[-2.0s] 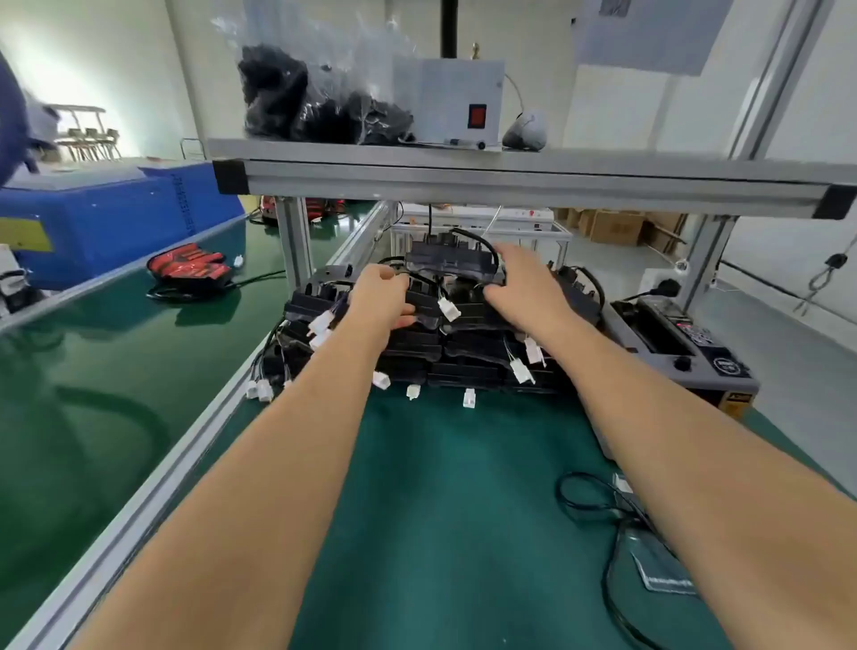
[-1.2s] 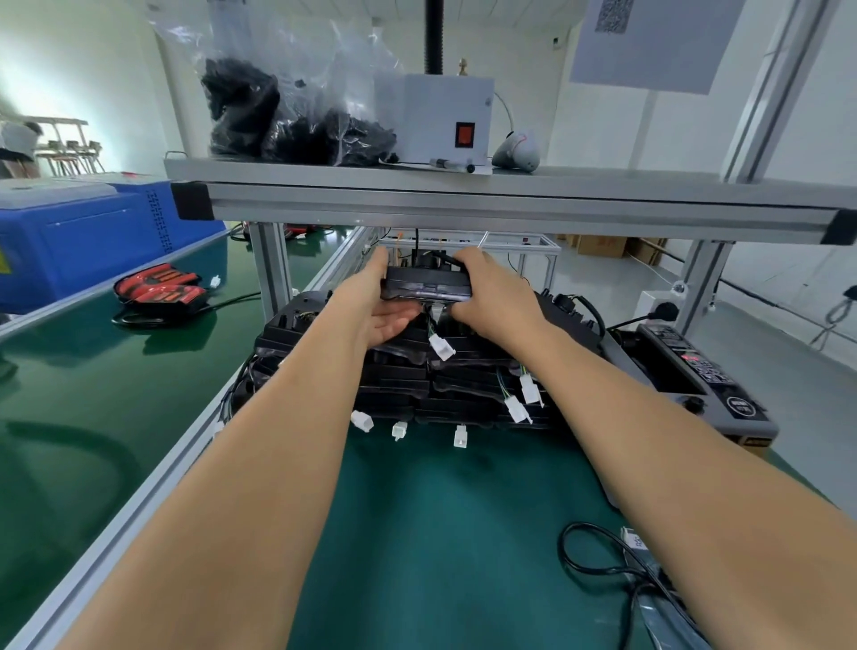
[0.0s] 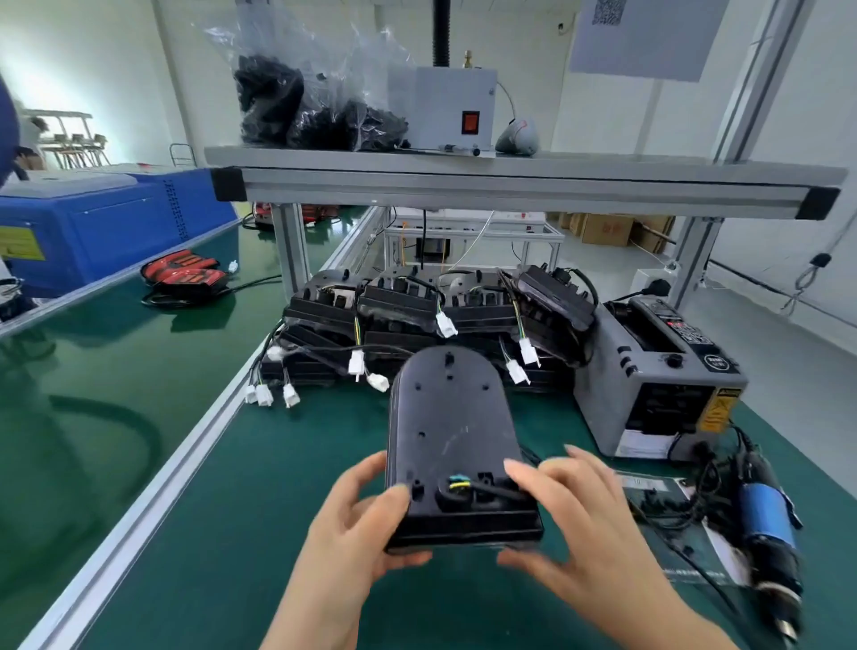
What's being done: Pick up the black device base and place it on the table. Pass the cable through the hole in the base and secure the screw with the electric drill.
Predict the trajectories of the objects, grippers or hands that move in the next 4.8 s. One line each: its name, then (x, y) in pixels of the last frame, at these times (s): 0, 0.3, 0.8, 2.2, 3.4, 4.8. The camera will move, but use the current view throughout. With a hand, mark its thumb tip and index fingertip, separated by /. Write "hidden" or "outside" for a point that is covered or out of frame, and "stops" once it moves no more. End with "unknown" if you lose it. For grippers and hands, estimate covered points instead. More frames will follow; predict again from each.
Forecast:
black device base with cable: (455, 449) (461, 537) (466, 575) (483, 574) (477, 581) (471, 582)
left hand: (408, 497)/(397, 458) (406, 577)/(408, 549) (406, 601)/(406, 557) outside/(493, 584) (469, 589)/(483, 599) (507, 646)/(501, 640)
right hand: (496, 554)/(507, 453) outside/(506, 538) (556, 640)/(521, 608) (632, 564)/(617, 546) (582, 593)/(576, 577) outside

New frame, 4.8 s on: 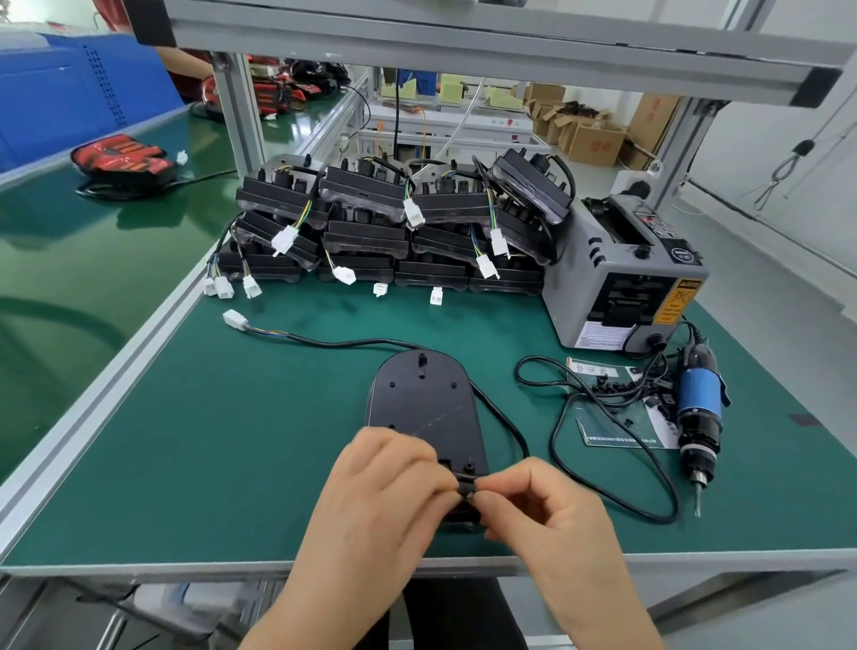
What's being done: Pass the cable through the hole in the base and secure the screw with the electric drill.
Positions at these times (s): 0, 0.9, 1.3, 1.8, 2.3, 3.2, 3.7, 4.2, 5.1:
left hand: (455, 483)/(451, 481) (439, 465)/(443, 470) (440, 464)/(445, 472) (463, 449)/(456, 466) (462, 451)/(456, 471) (455, 449)/(446, 474) (455, 449)/(459, 472) (450, 458)/(459, 464) (462, 484)/(457, 465)
right hand: (471, 504)/(469, 493) (450, 476)/(453, 470) (454, 470)/(477, 459) (452, 476)/(469, 468) (666, 398)/(641, 393) (521, 439)/(529, 452) (455, 463)/(469, 472) (451, 463)/(459, 467) (448, 464)/(461, 472)

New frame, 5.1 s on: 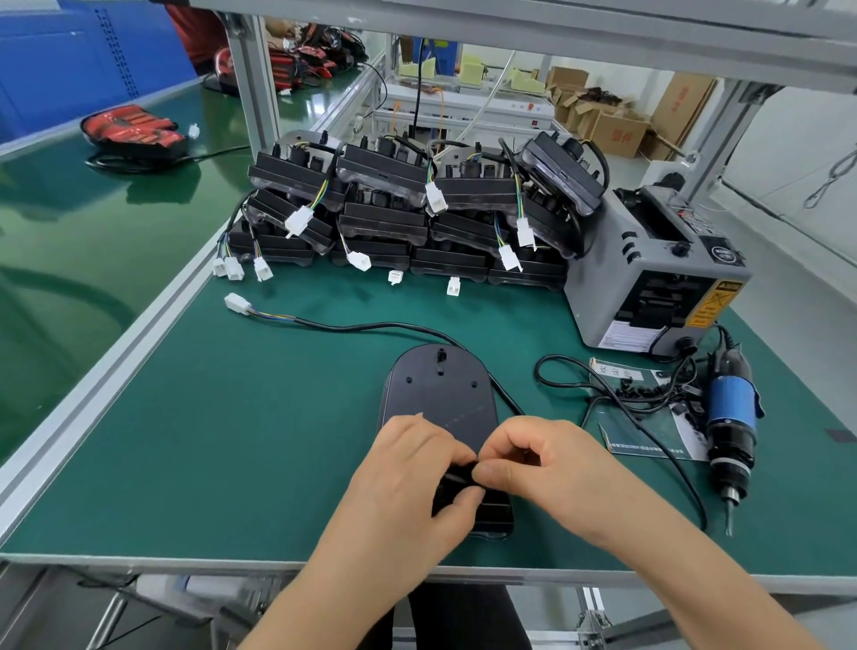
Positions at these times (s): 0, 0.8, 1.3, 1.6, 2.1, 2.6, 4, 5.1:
left hand: (482, 492)/(477, 471) (458, 490)/(447, 475) (459, 490)/(449, 476) (456, 489)/(449, 483) (463, 494)/(451, 476) (478, 480)/(454, 471) (454, 479)/(461, 474) (458, 477)/(457, 477)
right hand: (466, 469)/(481, 479) (460, 467)/(473, 476) (457, 462)/(473, 470) (458, 464)/(470, 466) (448, 463)/(464, 460) (448, 462)/(470, 459) (450, 460)/(463, 463) (684, 402)/(733, 414)

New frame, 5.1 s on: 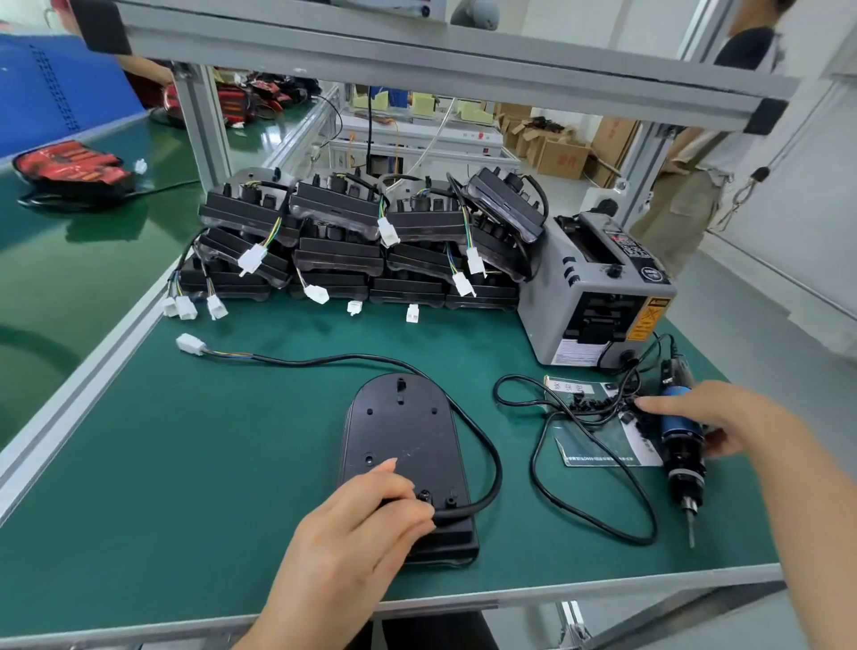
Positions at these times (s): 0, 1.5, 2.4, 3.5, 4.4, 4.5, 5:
blue and black electric screwdriver: (680, 426) (516, 315) (474, 327) (388, 361) (397, 348) (397, 349) (498, 322)
right hand: (631, 411)/(675, 418) (531, 255)/(520, 263) (495, 247)/(484, 254) (442, 258)/(427, 251) (403, 270)/(411, 273) (403, 271)/(411, 277) (556, 218)/(546, 230)

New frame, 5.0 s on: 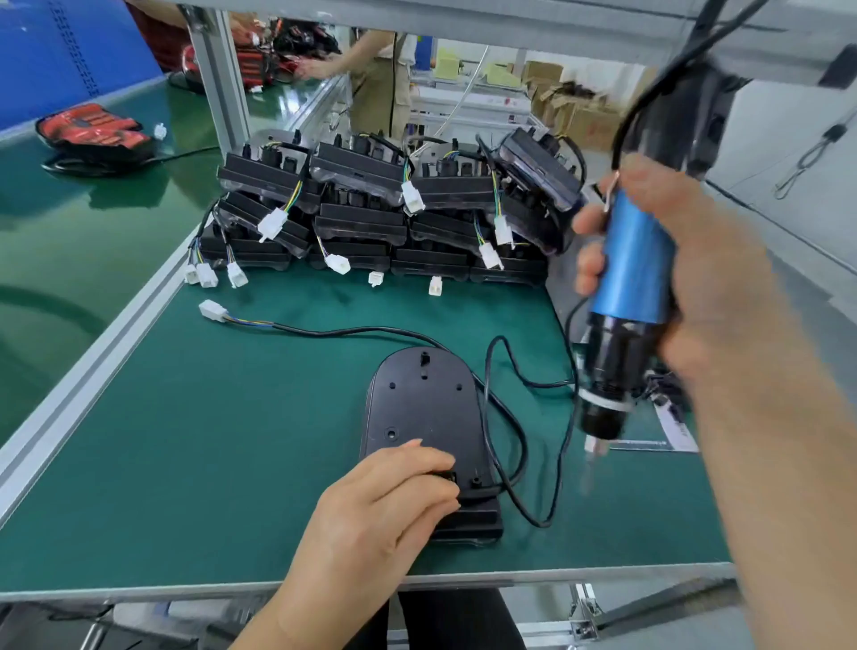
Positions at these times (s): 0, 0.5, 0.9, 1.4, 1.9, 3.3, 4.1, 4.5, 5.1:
blue and black electric screwdriver: (637, 261) (762, 412) (716, 407) (722, 409) (729, 402) stops
left hand: (449, 491)/(452, 488) (453, 492)/(450, 489) (454, 489)/(451, 489) (454, 490)/(449, 492) (456, 489)/(451, 491) (453, 488)/(452, 490) (357, 417)/(374, 388) (367, 427)/(371, 387) (367, 429)/(376, 393)
right hand: (615, 174)/(596, 190) (714, 335)/(716, 372) (673, 343)/(740, 356) (694, 366)/(724, 370) (680, 300)/(674, 304) (653, 292)/(655, 299) (396, 409)/(418, 418) (388, 425)/(402, 434) (386, 421)/(403, 432)

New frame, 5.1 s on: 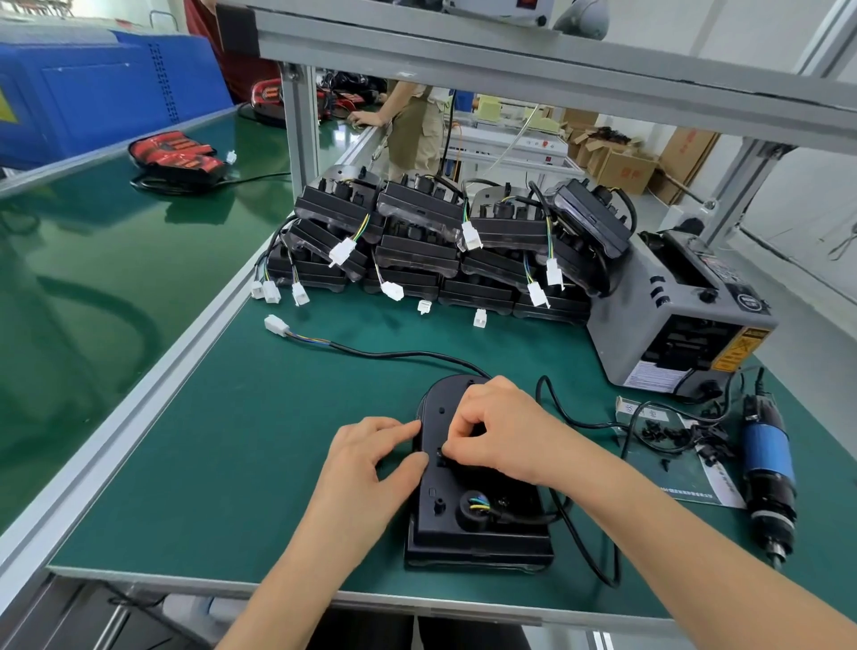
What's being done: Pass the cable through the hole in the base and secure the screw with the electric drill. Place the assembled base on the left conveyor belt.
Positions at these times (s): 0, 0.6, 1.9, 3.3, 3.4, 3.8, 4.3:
black device base with cable: (475, 472) (477, 472) (479, 473) outside outside outside outside
left hand: (420, 450)/(431, 416) (403, 472)/(448, 445) (415, 441)/(408, 460) outside outside outside (294, 289)/(306, 280)
right hand: (439, 445)/(457, 457) (453, 422)/(466, 431) (527, 490)/(540, 509) (352, 399)/(352, 342) (330, 400)/(328, 342) (348, 406)/(342, 346) (501, 305)/(511, 264)

